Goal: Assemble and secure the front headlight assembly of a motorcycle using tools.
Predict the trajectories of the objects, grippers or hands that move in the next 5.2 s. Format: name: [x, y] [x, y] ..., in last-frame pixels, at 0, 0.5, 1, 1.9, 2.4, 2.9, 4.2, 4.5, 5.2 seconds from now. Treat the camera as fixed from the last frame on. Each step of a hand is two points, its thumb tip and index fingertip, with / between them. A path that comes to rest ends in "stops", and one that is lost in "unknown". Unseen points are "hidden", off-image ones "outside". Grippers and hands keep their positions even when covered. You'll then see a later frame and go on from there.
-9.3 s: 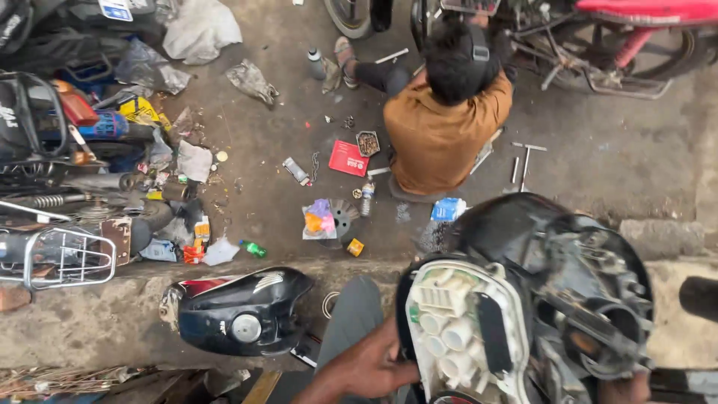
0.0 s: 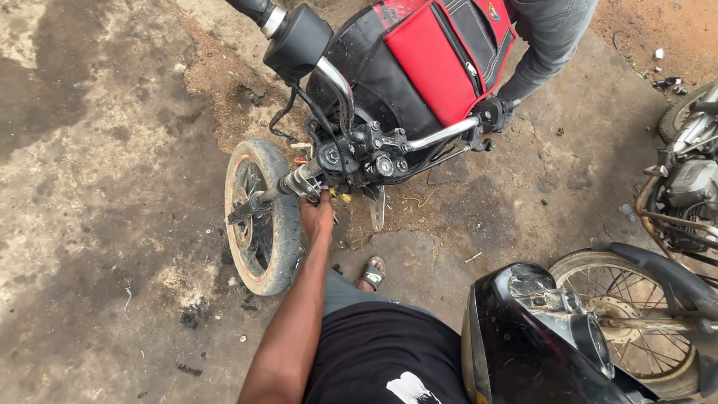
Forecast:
black headlight assembly with yellowed lens: hidden hidden [513, 294] [475, 86] [458, 62] [464, 59] [467, 51] stops
perforated metal headlight bracket: [309, 191] [261, 158] stops
left hand: [319, 187]/[305, 191] [244, 149]/[238, 161] [423, 311]/[415, 246] [435, 33]/outside outside [439, 6]/[382, 3] [414, 69]/[375, 49] [411, 84]/[374, 56] [430, 121]/[384, 60]

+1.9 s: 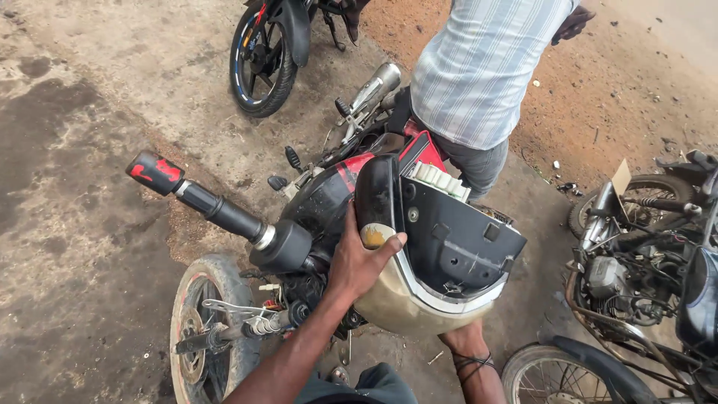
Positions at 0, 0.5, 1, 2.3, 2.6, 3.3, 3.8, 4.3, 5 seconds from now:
black headlight assembly with yellowed lens: [432, 247] [415, 218] [419, 218] [423, 217] [416, 213] [420, 215] [424, 214] [425, 205] [425, 205]
perforated metal headlight bracket: [230, 307] [230, 307] [230, 307] [230, 307] [230, 307] [230, 307] [230, 307] [232, 307] [242, 296]
left hand: [404, 241]/[356, 194] [398, 180]/[349, 165] [401, 196]/[351, 178] [383, 243]/[347, 216] [381, 254]/[345, 220] [399, 285]/[354, 225] [380, 326]/[342, 271] [243, 318]/[221, 316] [252, 303]/[247, 306]
right hand: [470, 284]/[449, 267] [448, 254]/[427, 244] [480, 250]/[487, 239] [486, 223]/[509, 206] [449, 212]/[483, 174] [446, 220]/[485, 174] [472, 206]/[498, 171] [483, 198]/[504, 178] [482, 201]/[494, 191]

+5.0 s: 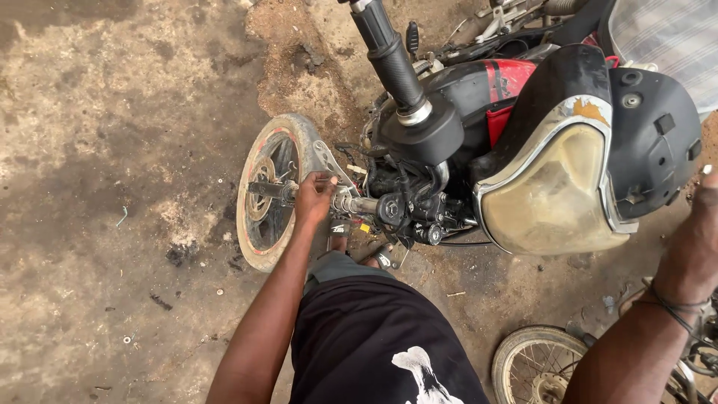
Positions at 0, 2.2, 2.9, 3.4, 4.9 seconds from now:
left hand: [334, 181]/[327, 181] [347, 150]/[346, 155] [273, 296]/[275, 290] [266, 342]/[277, 330] outside
right hand: [680, 187]/[698, 179] outside outside outside outside

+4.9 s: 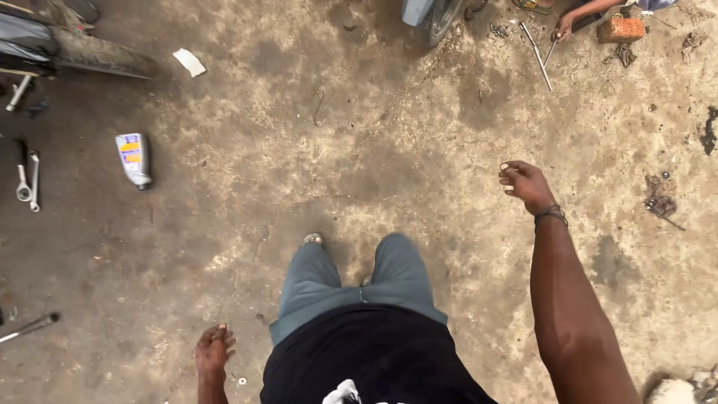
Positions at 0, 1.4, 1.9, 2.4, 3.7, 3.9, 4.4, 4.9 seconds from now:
steel T-handle socket wrench: [538, 56] [500, 124] [445, 226] [296, 375] outside outside outside outside
left hand: [223, 337]/[225, 339] [437, 335]/[429, 339] outside outside outside outside outside outside
right hand: [501, 177]/[498, 175] [500, 124]/[500, 134] [443, 218]/[451, 220] [289, 377]/[292, 361] outside outside outside outside

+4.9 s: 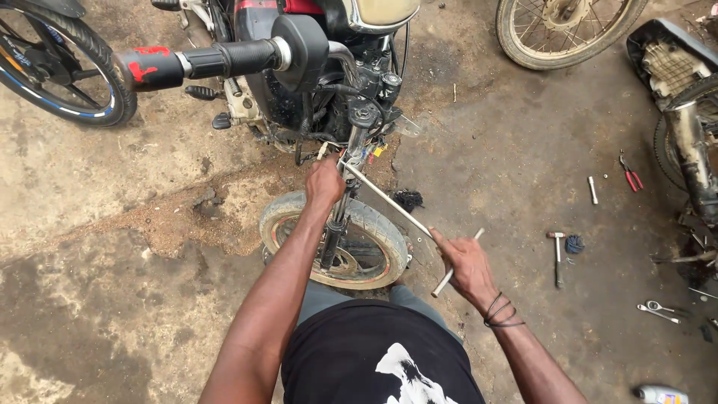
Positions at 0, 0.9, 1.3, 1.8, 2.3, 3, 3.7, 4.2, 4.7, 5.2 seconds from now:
steel T-handle socket wrench: [413, 220] [428, 216] [424, 210] [430, 210] [427, 210] [425, 218] [423, 211] [426, 210] [425, 213] [425, 217]
perforated metal headlight bracket: [338, 162] [343, 167] [339, 176] stops
left hand: [333, 173]/[335, 159] [363, 178]/[364, 176] [390, 197]/[389, 187] [419, 211]/[423, 208] [421, 213]/[426, 213] [424, 212]/[428, 209] [435, 212]/[430, 206] [433, 212]/[432, 204] [435, 213]/[432, 207] [434, 221]/[437, 209]
right hand: [442, 248]/[433, 226] [471, 247]/[462, 234] [474, 234]/[474, 227] [503, 242]/[479, 236] [524, 232]/[484, 225] [561, 235]/[544, 238] [517, 245]/[486, 236] [492, 252]/[486, 235] [551, 233]/[527, 242] [525, 241]/[493, 232]

